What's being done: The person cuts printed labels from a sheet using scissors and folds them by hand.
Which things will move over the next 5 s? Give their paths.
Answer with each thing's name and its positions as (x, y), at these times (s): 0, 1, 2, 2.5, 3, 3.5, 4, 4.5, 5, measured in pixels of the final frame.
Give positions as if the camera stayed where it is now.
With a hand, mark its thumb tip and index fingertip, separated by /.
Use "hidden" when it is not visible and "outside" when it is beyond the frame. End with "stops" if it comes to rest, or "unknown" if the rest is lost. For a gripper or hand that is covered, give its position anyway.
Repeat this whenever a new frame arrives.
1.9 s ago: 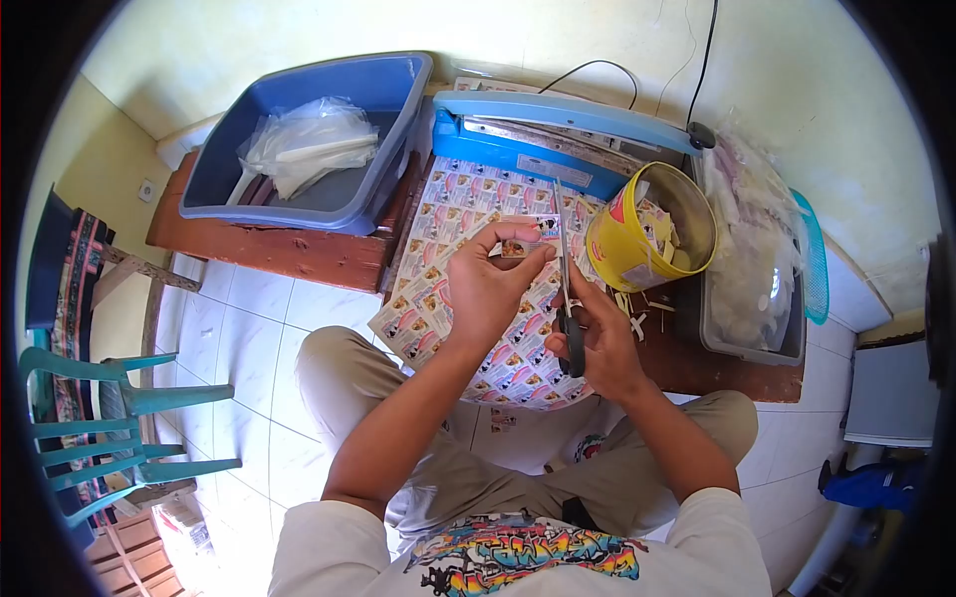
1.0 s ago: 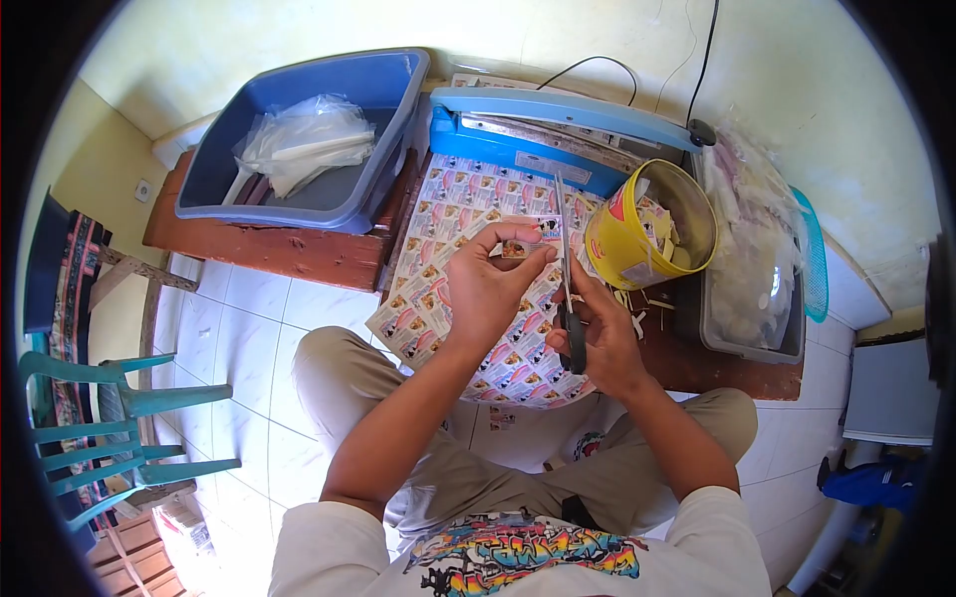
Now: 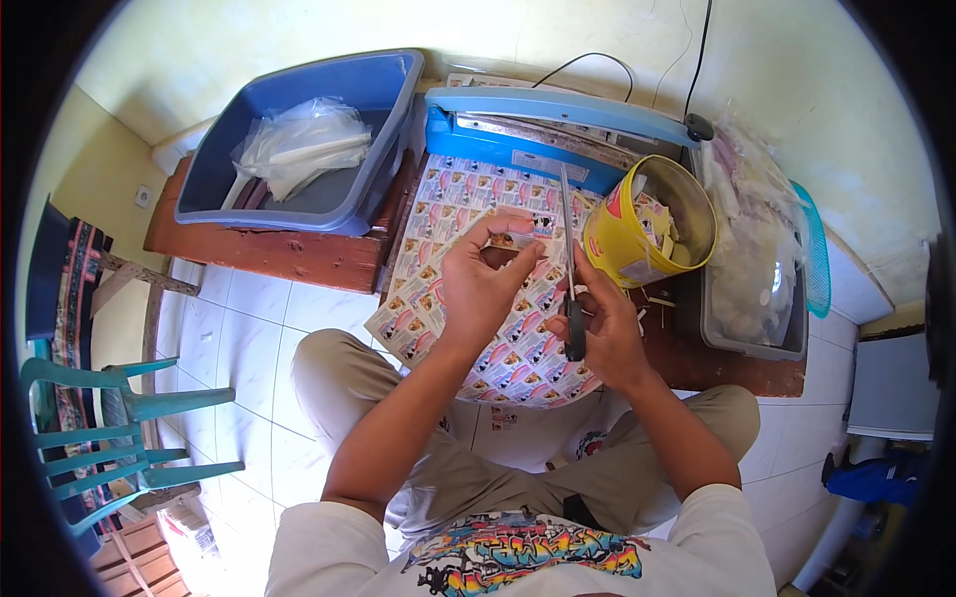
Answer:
black-handled scissors: (571, 275) (563, 282) stops
small printed label piece: (523, 230) (507, 203) (520, 210) (521, 211) stops
left hand: (540, 248)/(529, 230) (525, 233)/(519, 215) (540, 242)/(530, 217) (540, 244)/(531, 220) stops
right hand: (544, 326)/(574, 243) (541, 335)/(566, 257) (541, 358)/(558, 258) (542, 354)/(559, 257) stops

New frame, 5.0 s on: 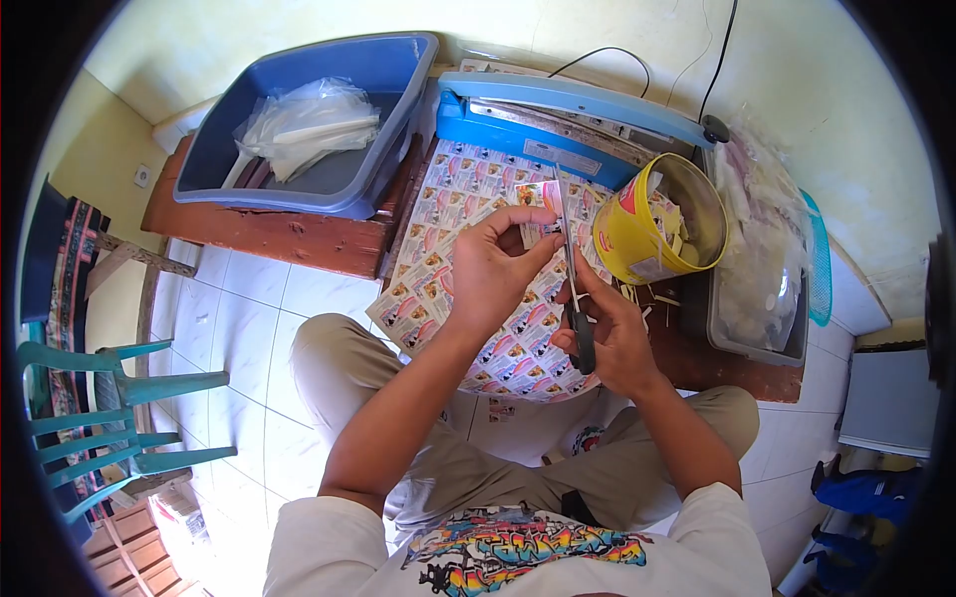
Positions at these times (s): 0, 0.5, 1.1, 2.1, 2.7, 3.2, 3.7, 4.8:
black-handled scissors: (572, 282) (575, 279) (578, 281) (580, 279) (584, 277) stops
small printed label piece: (539, 207) (542, 210) (547, 213) (553, 217) (557, 219) (558, 221) (561, 225) (565, 229)
left hand: (559, 240)/(551, 221) (557, 248)/(550, 223) (559, 251)/(553, 228) (565, 253)/(560, 232) (566, 256)/(562, 234) (567, 259)/(563, 237) (567, 261)/(564, 239) (574, 265)/(571, 244)
right hand: (548, 344)/(571, 251) (553, 340)/(573, 247) (555, 338)/(579, 246) (555, 338)/(580, 246) (557, 333)/(583, 245) stops

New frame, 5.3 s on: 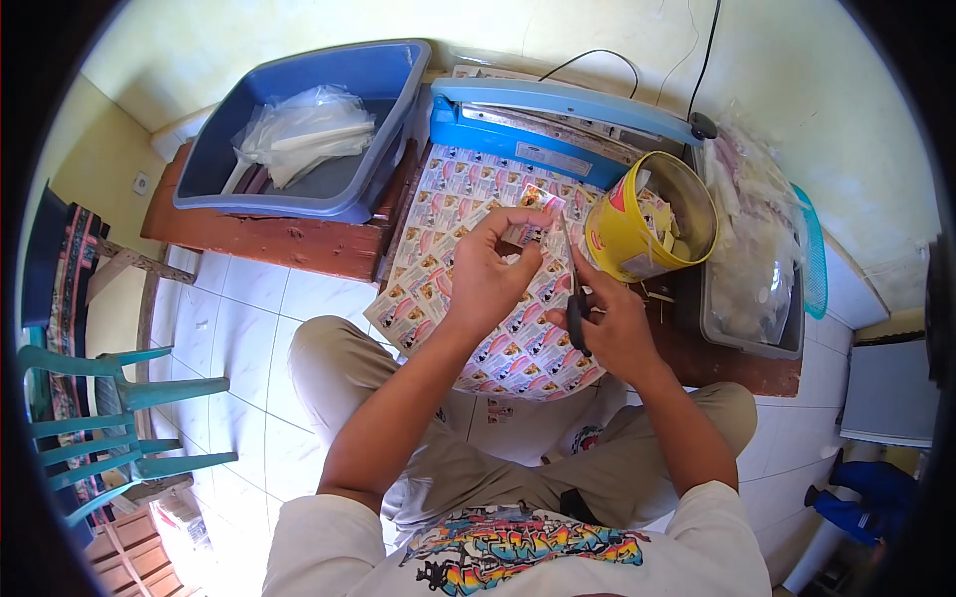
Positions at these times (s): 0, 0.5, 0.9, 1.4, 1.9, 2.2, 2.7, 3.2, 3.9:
small printed label piece: (536, 212) (533, 217) (549, 232) (555, 257) (568, 266) (581, 246) (566, 245) (531, 232) (544, 217)
left hand: (538, 239)/(543, 220) (549, 232)/(548, 214) (569, 242)/(573, 230) (572, 265)/(577, 240) (577, 280)/(588, 250) (570, 250)/(581, 225) (563, 254)/(566, 243) (543, 236)/(538, 224) (563, 227)/(558, 214)
right hand: (550, 318)/(575, 248) (572, 335)/(569, 278) (573, 320)/(565, 273) (581, 295)/(576, 254) (594, 270)/(587, 245) (597, 254)/(595, 226) (580, 253)/(580, 234) (562, 320)/(573, 283) (569, 329)/(581, 260)

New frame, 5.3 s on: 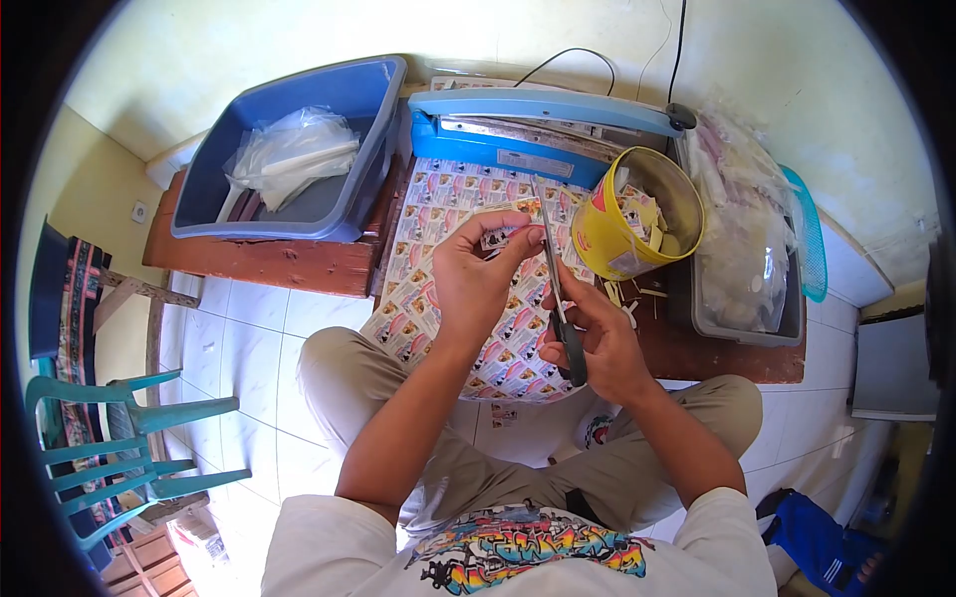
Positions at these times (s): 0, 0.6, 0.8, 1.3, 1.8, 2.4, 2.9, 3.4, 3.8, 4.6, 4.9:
small printed label piece: (517, 222) (518, 224) (518, 224) (520, 226) (521, 226) (523, 228) (523, 228) (527, 232) stops
left hand: (534, 231)/(525, 220) (536, 233)/(527, 221) (535, 233)/(527, 221) (536, 236)/(527, 223) (538, 235)/(531, 222) (543, 239)/(533, 226) (545, 239)/(534, 224) (548, 244)/(538, 230) (547, 245)/(537, 230) (553, 249)/(545, 236) (548, 249)/(538, 232)
right hand: (535, 357)/(553, 264) (538, 356)/(556, 259) (539, 354)/(557, 258) (539, 355)/(558, 260) (539, 356)/(558, 260) (539, 352)/(561, 257) (539, 352)/(562, 256) (541, 346)/(565, 253) stops

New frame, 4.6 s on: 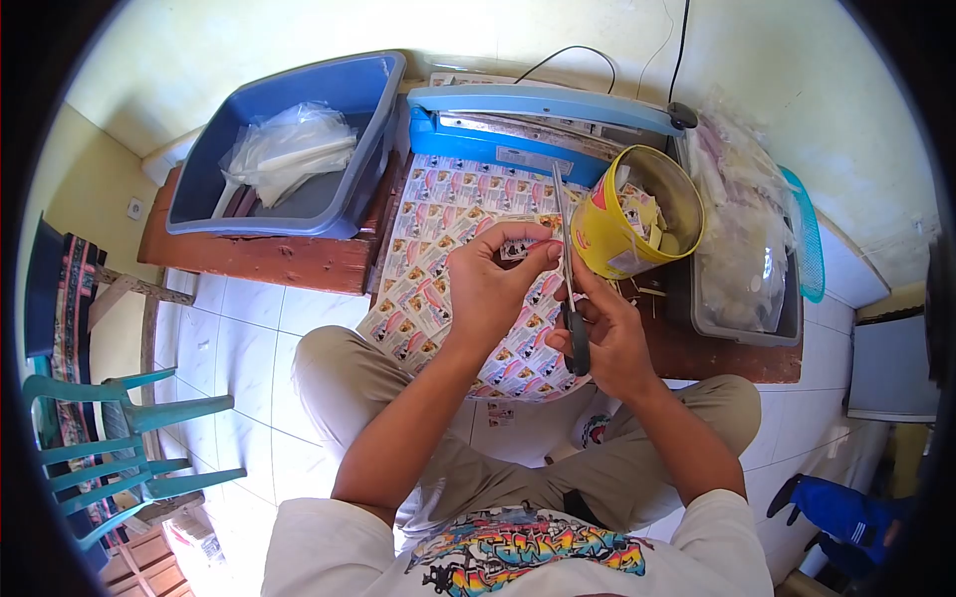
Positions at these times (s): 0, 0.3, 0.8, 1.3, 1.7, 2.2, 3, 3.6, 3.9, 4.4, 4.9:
black-handled scissors: (569, 285) (568, 283) (560, 290) (553, 285) (550, 286) (555, 312) (555, 312) (557, 311) (557, 304) (555, 293) (548, 304)
small printed label piece: (532, 234) (529, 232) (504, 221) (505, 216) (508, 215) (531, 233) (527, 237) (529, 236) (528, 236) (494, 218) (505, 211)
left hand: (553, 247)/(546, 234) (548, 247)/(538, 230) (519, 243)/(524, 229) (516, 242)/(522, 234) (520, 246)/(524, 233) (530, 259)/(538, 251) (530, 264)/(532, 252) (537, 263)/(538, 247) (538, 261)/(536, 244) (504, 237)/(507, 224) (517, 232)/(518, 218)
right hand: (542, 344)/(569, 251) (541, 339)/(569, 249) (560, 345)/(560, 280) (564, 332)/(555, 282) (556, 340)/(556, 287) (556, 277)/(560, 255) (555, 293)/(562, 269) (552, 346)/(563, 290) (553, 340)/(563, 288) (536, 352)/(563, 272) (530, 372)/(544, 272)

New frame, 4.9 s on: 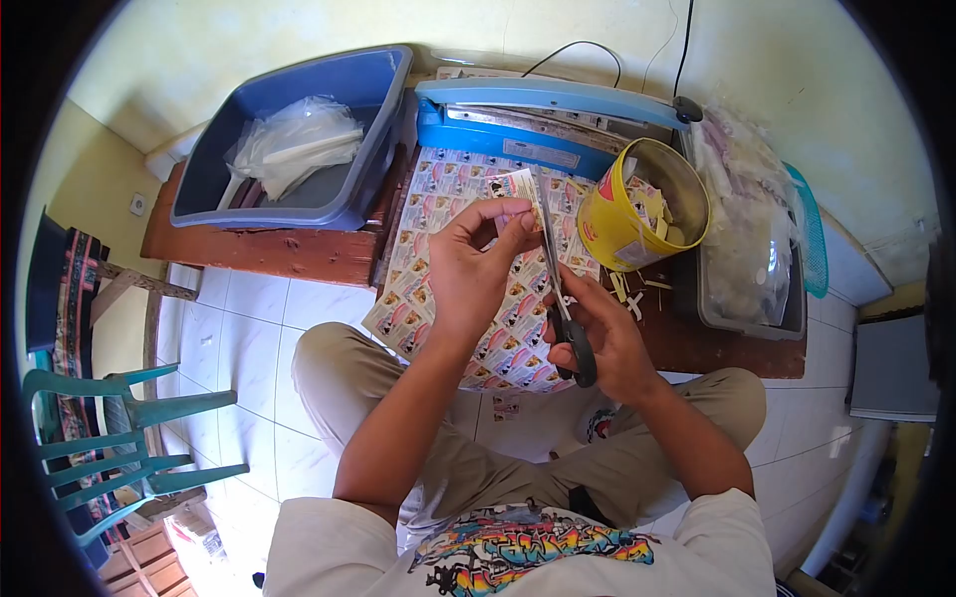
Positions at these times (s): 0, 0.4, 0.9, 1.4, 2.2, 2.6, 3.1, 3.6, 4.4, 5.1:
small printed label piece: (515, 199) (516, 198) (518, 199) (518, 199) (518, 198) (521, 202) (521, 202) (525, 204) (531, 208) (534, 213)
left hand: (527, 219)/(528, 206) (530, 218)/(528, 206) (530, 221)/(529, 208) (533, 221)/(532, 208) (533, 220)/(531, 207) (535, 222)/(536, 211) (533, 222)/(535, 211) (539, 227)/(538, 214) (543, 233)/(540, 220) (545, 240)/(542, 226)
right hand: (541, 360)/(553, 260) (542, 352)/(553, 253) (553, 343)/(553, 252) (545, 348)/(555, 257) (537, 352)/(554, 258) (539, 346)/(557, 253) (537, 347)/(557, 253) (536, 346)/(559, 254) (536, 341)/(561, 250) (541, 335)/(564, 251)

